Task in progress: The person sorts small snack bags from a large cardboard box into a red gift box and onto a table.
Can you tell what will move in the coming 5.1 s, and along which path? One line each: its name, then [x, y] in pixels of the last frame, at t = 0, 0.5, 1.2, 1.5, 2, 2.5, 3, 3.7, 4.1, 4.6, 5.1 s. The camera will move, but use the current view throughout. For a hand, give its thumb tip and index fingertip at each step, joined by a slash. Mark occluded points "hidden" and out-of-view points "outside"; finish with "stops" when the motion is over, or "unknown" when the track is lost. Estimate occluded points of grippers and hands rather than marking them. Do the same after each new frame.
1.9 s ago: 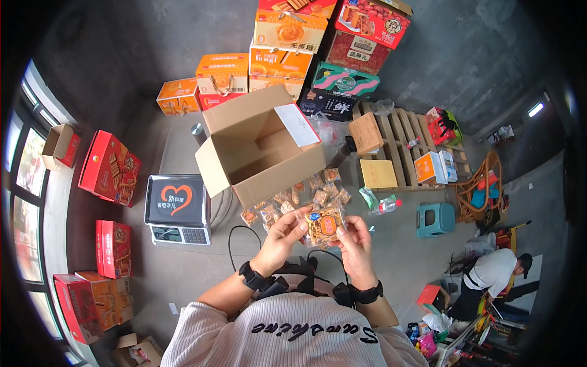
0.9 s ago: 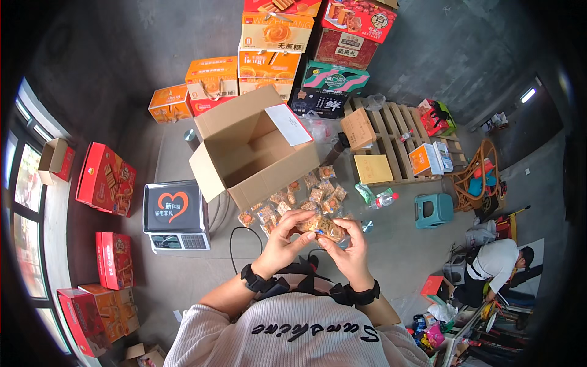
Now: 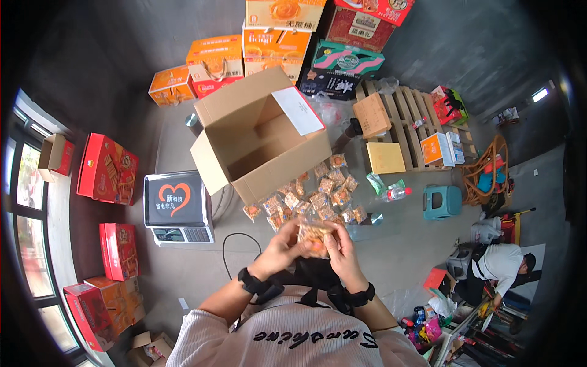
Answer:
clear snack bag with orange label: [314, 238] [227, 163] [231, 155] stops
large open cardboard box: [262, 138] [262, 138] [255, 127] [265, 129] [254, 127] stops
clear snack bag with orange label: [359, 214] [359, 214] [355, 210] [365, 204] [336, 186] [268, 206] [265, 213] [283, 173] [228, 230] [234, 258] [233, 249]
left hand: [310, 243]/[311, 219] [236, 157]/[230, 155] [236, 164]/[239, 157] [276, 185]/[273, 169] [328, 218]/[324, 199] [277, 228]/[274, 206] [252, 238]/[249, 213] [279, 173]/[273, 151] [236, 228]/[241, 212] [248, 280]/[243, 273] [255, 273]/[245, 265]
right hand: [325, 237]/[325, 225] [346, 242]/[349, 241] [353, 229]/[361, 211] [358, 217]/[363, 210] [328, 207]/[332, 196] [287, 209]/[283, 201] [293, 193]/[292, 194] [294, 150]/[292, 155] [294, 216]/[292, 216] [302, 269]/[300, 260] [301, 262]/[301, 247]

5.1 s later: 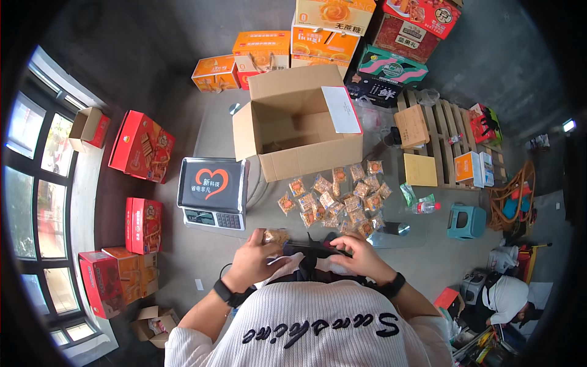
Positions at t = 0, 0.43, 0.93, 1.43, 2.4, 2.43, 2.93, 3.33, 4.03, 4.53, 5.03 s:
clear snack bag with orange label: [275, 239] [288, 254] [260, 226] [310, 213] [307, 228] [306, 229] [310, 229] [341, 239] [338, 260] [335, 258] [350, 250]
left hand: [288, 264]/[280, 255] [282, 276]/[283, 274] [267, 246]/[268, 241] [308, 229]/[298, 186] [311, 242]/[304, 217] [311, 244]/[303, 219] [297, 235]/[296, 216] [291, 263]/[293, 256] [303, 277]/[307, 252] [308, 276]/[317, 243] [327, 267]/[335, 231]
right hand: [333, 259]/[335, 246] [335, 279]/[335, 268] [352, 237]/[354, 235] [312, 213]/[314, 190] [311, 238]/[316, 217] [310, 237]/[315, 218] [321, 227]/[320, 218] [356, 225]/[345, 221] [345, 244]/[333, 250] [335, 241]/[323, 251] [352, 232]/[338, 240]

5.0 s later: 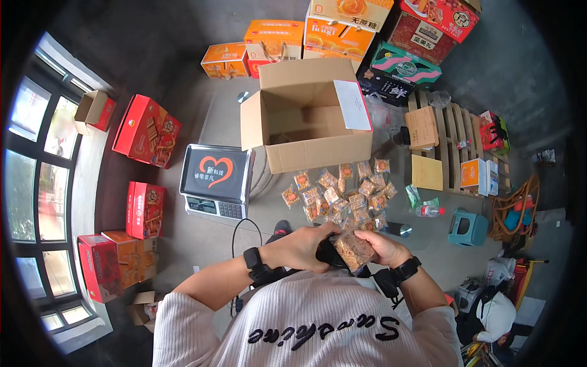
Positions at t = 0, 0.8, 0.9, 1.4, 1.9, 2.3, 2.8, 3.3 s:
clear snack bag with orange label: [353, 250] [347, 259] [347, 257] [349, 224] [353, 264] [362, 230] [352, 223] [349, 219]
left hand: [328, 267]/[340, 231] [280, 286]/[287, 268] [272, 290]/[279, 277] [290, 265]/[292, 257] [292, 258]/[285, 259] [294, 243]/[287, 239] [326, 262]/[317, 265] [337, 269]/[323, 253]
right hand: [356, 232]/[342, 239] [351, 241]/[336, 246] [353, 238]/[337, 243] [364, 210]/[352, 202] [360, 249]/[349, 253] [371, 225]/[354, 227] [362, 214]/[352, 216] [359, 211]/[348, 216]

